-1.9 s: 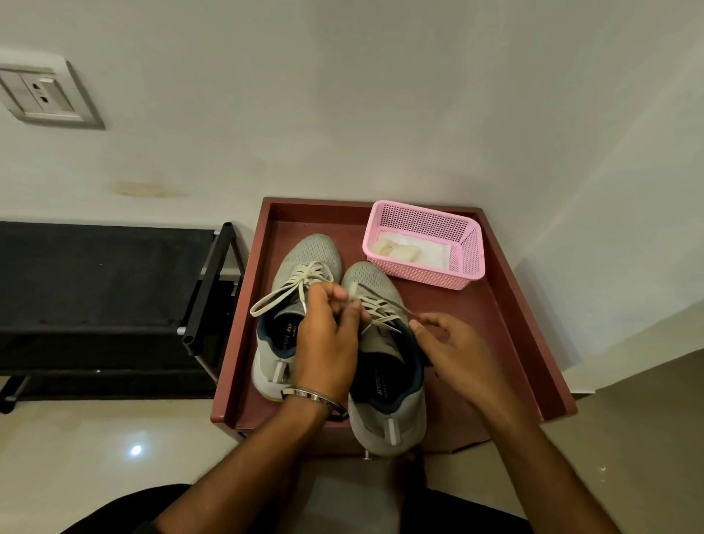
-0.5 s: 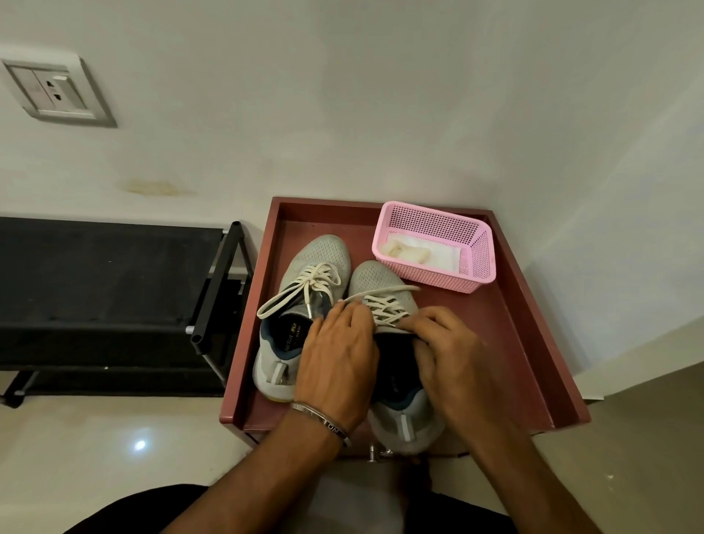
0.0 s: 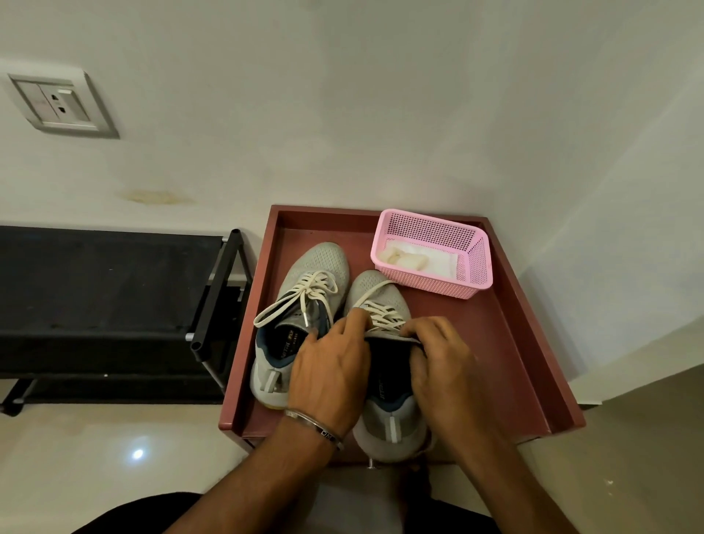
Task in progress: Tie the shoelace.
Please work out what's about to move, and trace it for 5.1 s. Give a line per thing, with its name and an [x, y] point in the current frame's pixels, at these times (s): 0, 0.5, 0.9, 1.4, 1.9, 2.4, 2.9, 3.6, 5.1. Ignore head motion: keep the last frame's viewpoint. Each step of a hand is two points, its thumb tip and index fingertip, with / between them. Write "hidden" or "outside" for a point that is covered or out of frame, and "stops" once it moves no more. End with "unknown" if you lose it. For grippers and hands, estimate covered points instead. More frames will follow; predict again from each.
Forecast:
left hand: [364, 337]/[366, 332] [372, 349]/[357, 317] [358, 344]/[355, 321] [366, 342]/[368, 326] [371, 327]/[347, 313] [376, 321]/[343, 302] [376, 338]/[378, 291] [402, 309]/[400, 319] [396, 316]/[397, 313]
right hand: [414, 347]/[402, 330] [398, 370]/[404, 335] [415, 372]/[405, 328] [390, 338]/[380, 324] [392, 347]/[405, 316] [392, 347]/[407, 307] [382, 354]/[390, 283] [456, 287]/[465, 273] [397, 334]/[388, 326]

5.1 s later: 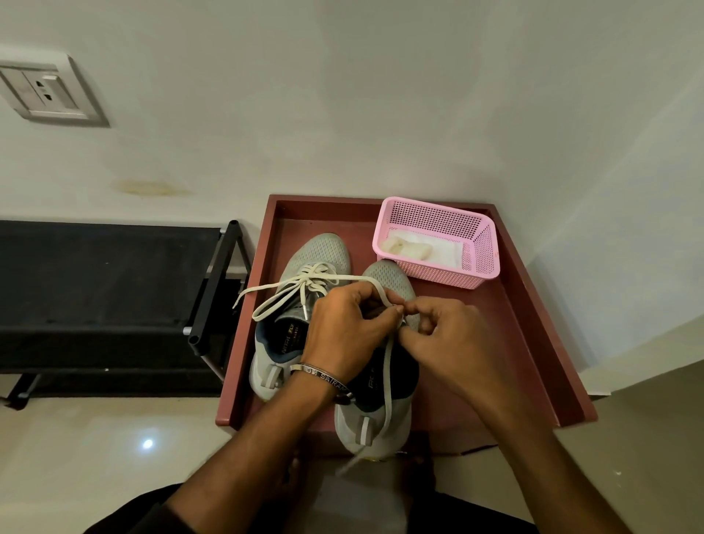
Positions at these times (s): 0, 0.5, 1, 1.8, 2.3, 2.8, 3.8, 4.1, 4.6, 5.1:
left hand: [398, 307]/[399, 305] [386, 305]/[381, 309] [384, 301]/[378, 306] [386, 303]/[365, 312] [374, 313]/[359, 308] [374, 309]/[360, 318] [417, 308]/[409, 321] [401, 296]/[393, 324] [391, 295]/[395, 311] [394, 318]/[402, 313]
right hand: [399, 327]/[389, 318] [396, 316]/[390, 304] [427, 283]/[434, 251] [403, 304]/[406, 310] [420, 332]/[418, 333] [421, 316]/[420, 317] [407, 293]/[407, 281] [405, 296]/[389, 290] [420, 303]/[433, 344] [398, 320]/[382, 310]

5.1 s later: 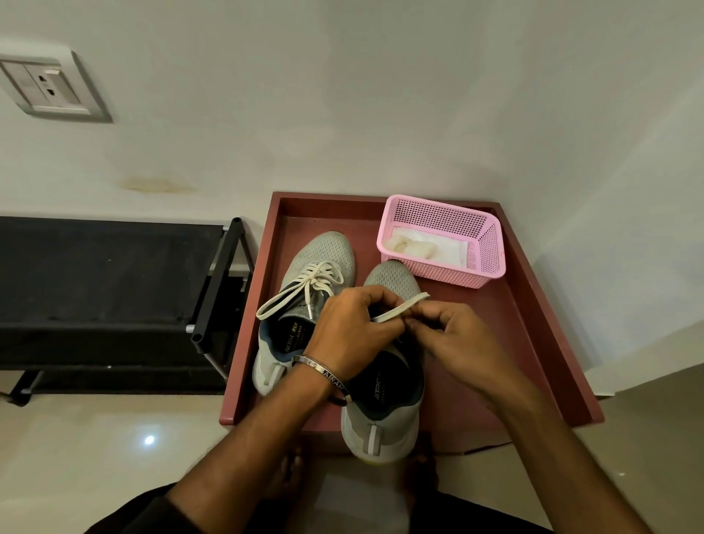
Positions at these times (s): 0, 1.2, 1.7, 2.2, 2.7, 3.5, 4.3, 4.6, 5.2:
left hand: [400, 318]/[408, 312] [397, 308]/[390, 302] [394, 307]/[388, 304] [394, 304]/[385, 304] [394, 307]/[388, 303] [386, 318]/[374, 322] [416, 308]/[405, 312] [396, 294]/[394, 312] [392, 304]/[394, 300]
right hand: [404, 319]/[388, 309] [406, 314]/[400, 319] [416, 304]/[407, 301] [412, 305]/[406, 293] [433, 304]/[430, 298] [440, 292]/[428, 300] [409, 286]/[410, 267] [402, 309]/[394, 298] [394, 323]/[401, 324]

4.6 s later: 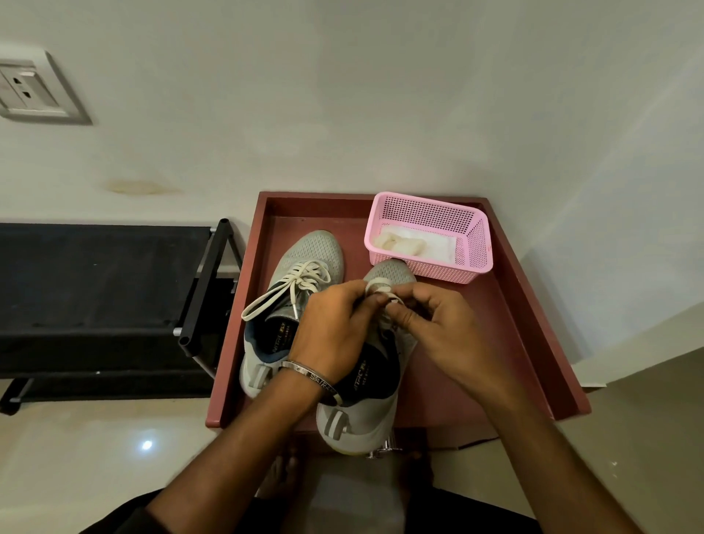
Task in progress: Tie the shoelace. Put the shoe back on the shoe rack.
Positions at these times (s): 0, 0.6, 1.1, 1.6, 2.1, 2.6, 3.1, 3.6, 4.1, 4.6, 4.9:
grey sneaker with cream laces: [377, 352] [373, 351] [375, 352] [375, 351] [376, 350] [373, 348] [376, 349] [366, 345] [359, 349] [353, 352] [359, 350]
grey sneaker with cream laces: [288, 308] [288, 308] [288, 308] [288, 308] [288, 308] [288, 308] [288, 308] [292, 310] [289, 333] [279, 343] [278, 350]
left hand: [381, 291]/[380, 310] [378, 302]/[380, 297] [372, 306]/[379, 291] [365, 300]/[366, 293] [372, 300]/[366, 297] [371, 314]/[356, 316] [379, 330]/[358, 301] [304, 326]/[303, 271] [264, 351]/[296, 292] [301, 339]/[293, 307] [314, 389]/[298, 371]
right hand: [388, 306]/[380, 296] [381, 321]/[387, 321] [381, 319]/[376, 313] [379, 315]/[371, 311] [381, 308]/[380, 291] [420, 308]/[414, 300] [370, 367]/[385, 311] [380, 351]/[396, 301] [379, 351]/[383, 302] [359, 350]/[374, 317] [325, 421]/[338, 401]

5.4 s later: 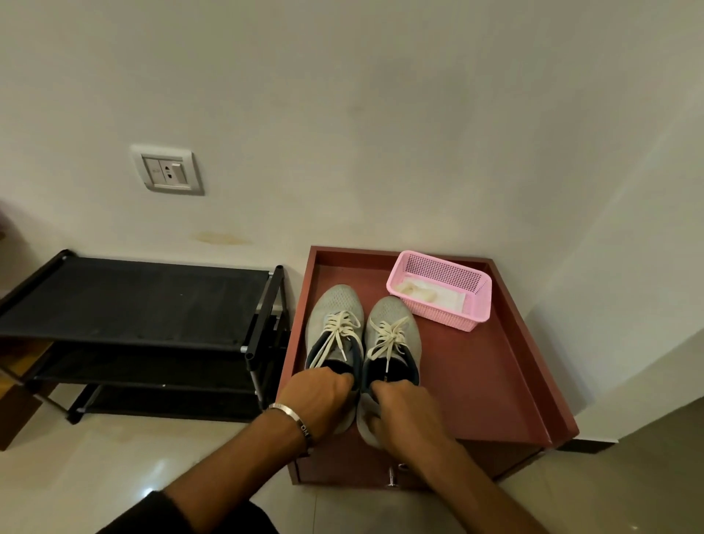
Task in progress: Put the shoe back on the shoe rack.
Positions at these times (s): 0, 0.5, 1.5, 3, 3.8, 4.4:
grey sneaker with cream laces: [391, 358] [392, 348] [388, 207] [36, 249] [52, 426] [116, 396]
grey sneaker with cream laces: [334, 349] [336, 344] [304, 204] outside outside [63, 388]
left hand: [353, 390]/[347, 382] [335, 437]/[341, 416] [300, 319]/[309, 288] outside outside [49, 444]/[71, 427]
right hand: [363, 403]/[370, 402] [374, 401]/[366, 395] [351, 267]/[350, 273] outside [10, 514]/[1, 487] [89, 459]/[86, 442]

